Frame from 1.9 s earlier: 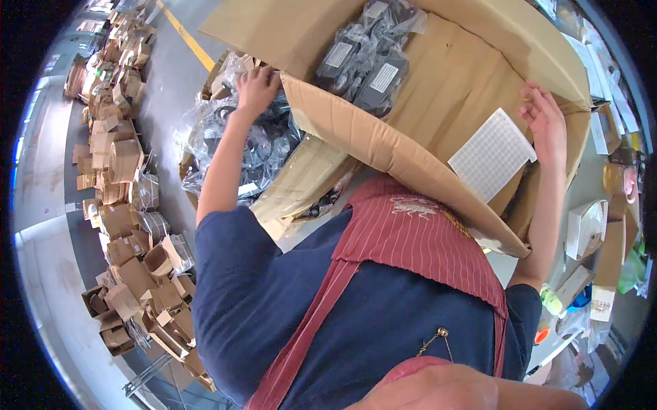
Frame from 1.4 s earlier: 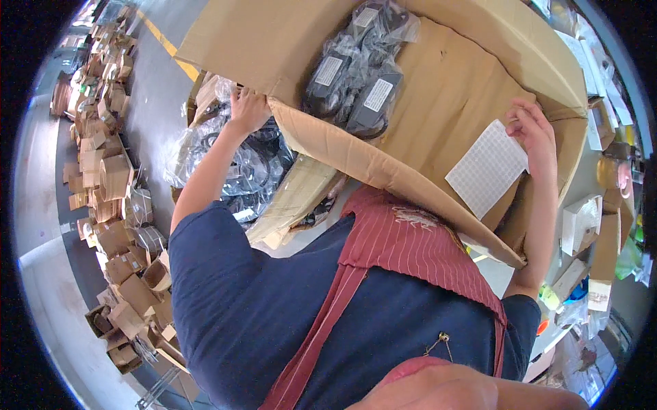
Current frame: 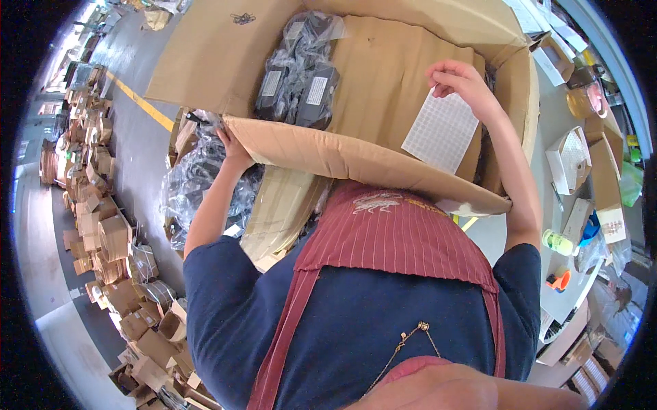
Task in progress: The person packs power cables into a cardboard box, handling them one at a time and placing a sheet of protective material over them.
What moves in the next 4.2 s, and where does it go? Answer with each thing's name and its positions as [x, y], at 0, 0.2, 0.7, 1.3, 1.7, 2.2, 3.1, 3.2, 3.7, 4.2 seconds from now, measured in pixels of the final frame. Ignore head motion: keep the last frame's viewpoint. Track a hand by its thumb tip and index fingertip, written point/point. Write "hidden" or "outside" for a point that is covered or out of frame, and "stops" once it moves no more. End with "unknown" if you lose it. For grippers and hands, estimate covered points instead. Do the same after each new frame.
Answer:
white sticker sheet: [441, 131] [441, 130] [440, 130] [440, 131] [439, 133] [434, 112] [434, 95] [434, 94] [435, 96] [438, 105]
left hand: [262, 150]/[253, 125] [235, 136]/[231, 116] [253, 141]/[245, 121] [255, 137]/[256, 127] [221, 137]/[232, 147] [380, 59]/[373, 36] [330, 25]/[326, 17] [328, 15]/[324, 12] [371, 21]/[373, 20] [402, 92]/[410, 65]
right hand: [438, 73]/[431, 75] [435, 75]/[428, 77] [435, 75]/[428, 77] [437, 82]/[432, 84] [429, 87]/[424, 89] [443, 84]/[440, 81] [442, 87]/[439, 71] [442, 87]/[439, 74] [444, 88]/[440, 78] [446, 82]/[446, 64]

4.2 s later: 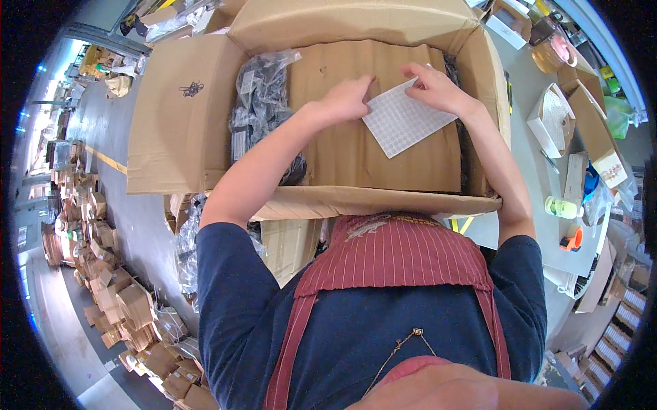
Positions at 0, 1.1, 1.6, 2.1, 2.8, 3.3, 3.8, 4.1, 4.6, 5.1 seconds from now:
white sticker sheet: [408, 117] [368, 90] [368, 115] [365, 117] [362, 103] [346, 105] [338, 101] [347, 111] [355, 117] [350, 106]
left hand: [369, 112]/[370, 82] [334, 53]/[343, 50] [341, 81]/[341, 79] [347, 77]/[344, 70] [408, 145]/[436, 137] [379, 121]/[392, 115] [353, 94]/[365, 73] [366, 85]/[377, 75] [377, 89]/[383, 75] [340, 70]/[339, 45]
right hand: [409, 90]/[405, 71] [416, 72]/[415, 55] [422, 85]/[422, 65] [433, 93]/[425, 79] [414, 99]/[414, 86] [415, 97]/[412, 85] [418, 95]/[417, 82] [396, 109]/[390, 91] [397, 93]/[393, 86] [399, 95]/[394, 87]

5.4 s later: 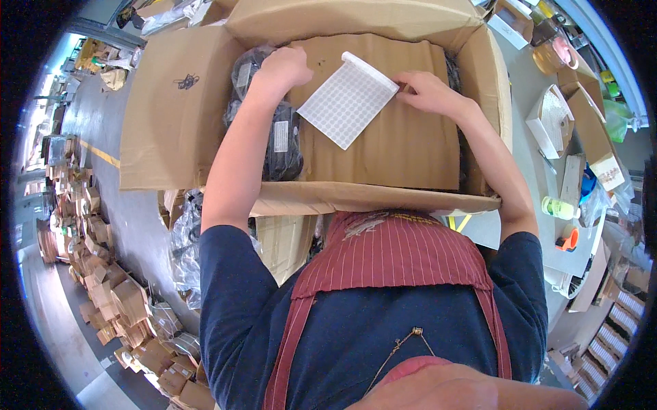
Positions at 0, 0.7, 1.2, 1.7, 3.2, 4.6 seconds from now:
left hand: [309, 70]/[295, 53] [302, 65]/[288, 61] [301, 76]/[292, 72] [306, 44]/[295, 42] [318, 67]/[303, 53] [327, 108]/[329, 79]

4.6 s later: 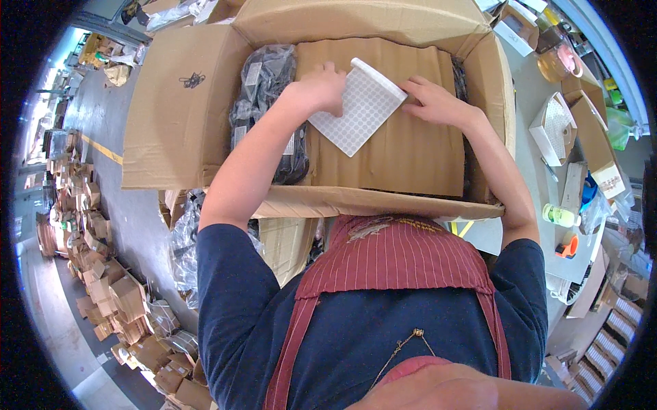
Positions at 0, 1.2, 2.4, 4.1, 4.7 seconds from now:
white sticker sheet: [358, 108] [370, 116] [378, 93] [384, 97] [386, 108]
left hand: [334, 110]/[336, 81] [350, 95]/[345, 88] [378, 66]/[370, 62] [368, 49]/[368, 57] [374, 55]/[375, 45]
right hand: [408, 106]/[399, 88] [412, 99]/[399, 81] [406, 87]/[398, 66] [428, 66]/[409, 47] [412, 68]/[402, 63]

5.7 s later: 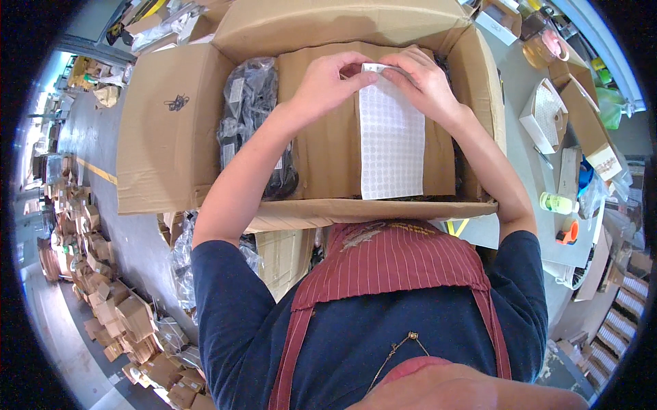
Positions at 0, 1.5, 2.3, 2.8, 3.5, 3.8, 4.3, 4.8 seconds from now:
white sticker sheet: [392, 135] [394, 145] [399, 143] [409, 140] [382, 141] [387, 143] [395, 143] [385, 145]
left hand: [372, 79]/[370, 71] [375, 80]/[369, 90] [374, 82]/[366, 92] [376, 81]/[372, 92] [372, 82]/[367, 79] [371, 82]/[365, 84] [371, 80]/[369, 88] [366, 82]/[366, 90]
right hand: [388, 73]/[386, 63] [390, 85]/[387, 75] [390, 86]/[387, 77] [391, 83]/[391, 76] [385, 84]/[386, 75] [386, 85]/[384, 77] [390, 81]/[383, 74] [392, 86]/[380, 84]

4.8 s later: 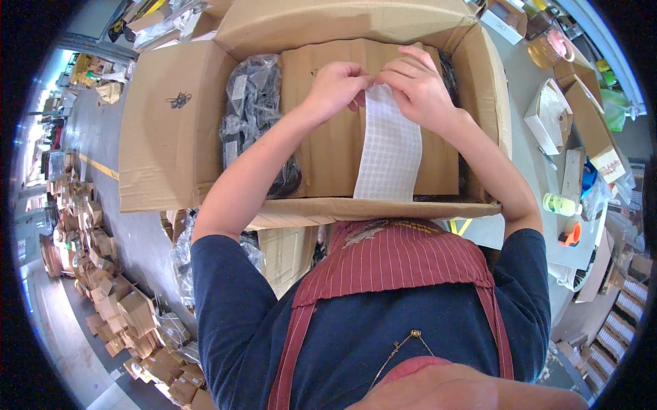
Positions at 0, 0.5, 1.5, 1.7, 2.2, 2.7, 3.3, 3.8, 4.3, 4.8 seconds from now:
bagged black power adapter with cable: [254, 83] [254, 83] [263, 83] [263, 86] [263, 87] [260, 84] [271, 62] [271, 40] [289, 45] [351, 84]
small round white stickers: hidden hidden [392, 71] [391, 73] [391, 73] [391, 73] [393, 73] [422, 47] [450, 35] [449, 33]
left hand: [371, 79]/[371, 87] [366, 77]/[365, 84] [259, 54]/[240, 47] [264, 71]/[246, 62] [270, 60]/[258, 50] [264, 71]/[245, 65] [266, 31]/[257, 17] [203, 26]/[194, 22] [232, 36]/[226, 21] [314, 56]/[313, 43]
right hand: [398, 84]/[385, 82] [397, 80]/[391, 75] [396, 72]/[395, 67] [395, 72]/[393, 68] [396, 73]/[395, 67] [396, 72]/[394, 68] [399, 72]/[397, 68] [435, 47]/[426, 41] [462, 38]/[453, 29] [464, 35]/[455, 28]

